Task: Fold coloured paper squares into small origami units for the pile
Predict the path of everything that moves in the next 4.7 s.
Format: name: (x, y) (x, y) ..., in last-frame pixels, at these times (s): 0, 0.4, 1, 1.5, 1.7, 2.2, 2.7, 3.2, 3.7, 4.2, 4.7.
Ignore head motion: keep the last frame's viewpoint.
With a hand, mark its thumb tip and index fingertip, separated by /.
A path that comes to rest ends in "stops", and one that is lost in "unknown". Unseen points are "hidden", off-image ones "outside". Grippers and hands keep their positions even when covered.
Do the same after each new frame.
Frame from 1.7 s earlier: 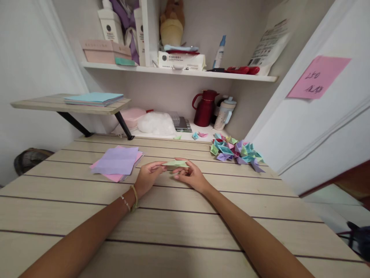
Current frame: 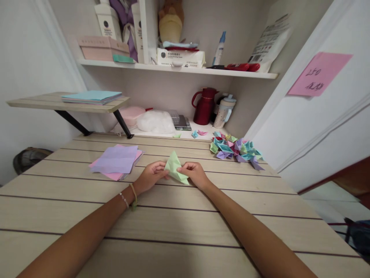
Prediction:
light green origami paper: (175, 168) (177, 172) (175, 179) (175, 181) (176, 181) (177, 181) (167, 175) (175, 171) (172, 163) (175, 170) (171, 168)
left hand: (169, 173)/(169, 169) (169, 174)/(171, 171) (171, 173)/(174, 168) (170, 170)/(174, 169) (172, 172)/(176, 174) (172, 174)/(175, 170) (166, 167)/(164, 163) (169, 172)/(169, 168) (165, 167)/(166, 161) (168, 172)/(169, 167) (166, 167)/(163, 164)
right hand: (179, 171)/(182, 174) (178, 174)/(174, 165) (178, 176)/(177, 174) (180, 176)/(171, 172) (178, 176)/(174, 172) (179, 176)/(172, 173) (176, 178)/(172, 171) (180, 168)/(180, 166) (181, 165)/(178, 160) (183, 164)/(182, 162) (181, 167)/(179, 165)

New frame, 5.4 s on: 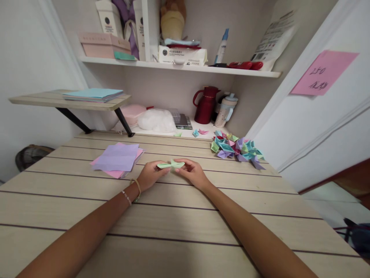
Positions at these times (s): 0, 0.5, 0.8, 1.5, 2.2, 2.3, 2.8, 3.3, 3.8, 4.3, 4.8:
light green origami paper: (172, 164) (173, 166) (169, 163) (169, 163) (173, 168) (173, 169) (173, 169) (171, 175) (175, 170) (173, 165) (175, 170)
left hand: (170, 170)/(170, 169) (168, 167)/(170, 168) (169, 166)/(170, 163) (169, 168)/(171, 161) (173, 174)/(176, 165) (174, 175)/(176, 164) (175, 174)/(177, 167) (172, 170)/(177, 171) (172, 168)/(176, 159) (169, 167)/(171, 166) (171, 168)/(170, 166)

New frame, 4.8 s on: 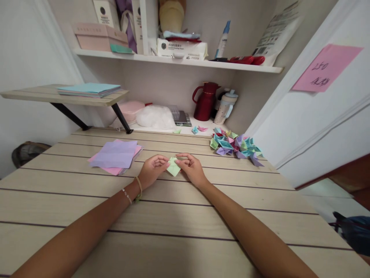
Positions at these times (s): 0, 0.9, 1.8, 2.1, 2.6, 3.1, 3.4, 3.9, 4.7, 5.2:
left hand: (169, 165)/(168, 162) (166, 161)/(168, 157) (164, 159)/(166, 155) (166, 160)/(167, 155) (166, 161)/(168, 158) (168, 164)/(170, 160) (172, 171)/(171, 159) (173, 170)/(173, 159) (172, 170)/(171, 168) (172, 170)/(172, 168)
right hand: (177, 163)/(176, 158) (178, 164)/(179, 163) (178, 167)/(177, 163) (178, 165)/(177, 163) (179, 164)/(178, 159) (176, 170)/(174, 164) (176, 168)/(175, 162) (175, 170)/(173, 162) (175, 168)/(173, 163) (175, 167)/(175, 165)

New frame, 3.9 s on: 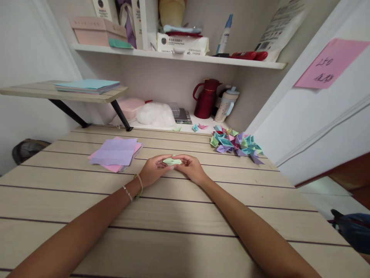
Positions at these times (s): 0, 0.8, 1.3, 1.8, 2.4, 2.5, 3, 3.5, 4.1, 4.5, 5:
light green origami paper: (172, 161) (170, 162) (170, 160) (170, 160) (172, 161) (172, 162) (175, 167) (171, 165) (171, 166) (170, 167) (169, 169)
left hand: (173, 168)/(173, 157) (172, 167)/(170, 165) (172, 167)/(172, 165) (171, 165)/(171, 168) (170, 163)/(171, 167) (170, 163)/(171, 167) (171, 164)/(171, 171) (173, 167)/(173, 166) stops
right hand: (175, 168)/(173, 159) (174, 165)/(172, 160) (175, 165)/(175, 162) (176, 164)/(176, 164) (177, 163)/(173, 161) (177, 163)/(173, 162) (176, 170)/(173, 163) (176, 168)/(169, 162) (175, 166)/(173, 163) (176, 167)/(174, 165) (175, 170)/(173, 169)

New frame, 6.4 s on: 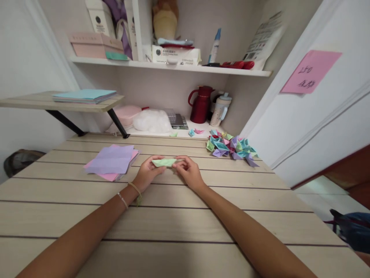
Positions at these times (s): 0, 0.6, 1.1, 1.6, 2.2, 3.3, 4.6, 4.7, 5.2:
light green origami paper: (164, 162) (162, 165) (207, 139) (217, 146) stops
lavender origami paper: (110, 160) (110, 160) (106, 160) (138, 162) (174, 165) (164, 160) (160, 159) (160, 159) (164, 161)
left hand: (166, 167)/(163, 159) (165, 170)/(163, 159) (145, 159)/(141, 147) unknown
right hand: (174, 167)/(173, 161) (174, 169)/(172, 166) (212, 146)/(210, 144) (228, 148)/(226, 143) (180, 176)/(178, 154) (181, 162)/(180, 153) (176, 169)/(175, 170) (176, 169)/(175, 170) (173, 173)/(172, 173)

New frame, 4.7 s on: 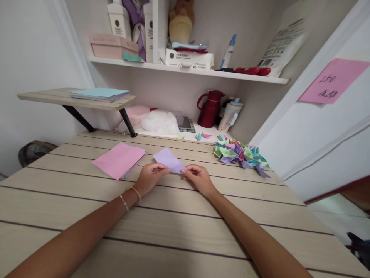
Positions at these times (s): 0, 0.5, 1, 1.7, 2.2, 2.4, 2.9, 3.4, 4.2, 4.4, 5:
lavender origami paper: (169, 161) (172, 163) (176, 164) (176, 166) (175, 166) (174, 165) (174, 165) (174, 164) (178, 170) (178, 171) (181, 174)
left hand: (169, 172)/(168, 171) (172, 174)/(161, 154) (169, 170)/(173, 167) (170, 173)/(170, 162) (173, 178)/(173, 172) (171, 175)/(172, 172) (172, 173)/(169, 163) (170, 170)/(167, 158) (171, 172)/(172, 175) stops
right hand: (183, 173)/(182, 173) (180, 176)/(179, 177) (180, 177)/(179, 166) (179, 183)/(178, 167) (186, 169)/(185, 174) (180, 177)/(179, 171) (184, 171)/(183, 161) (184, 168)/(180, 167) (183, 176)/(184, 177) (184, 174)/(184, 177) (184, 175)/(180, 171)

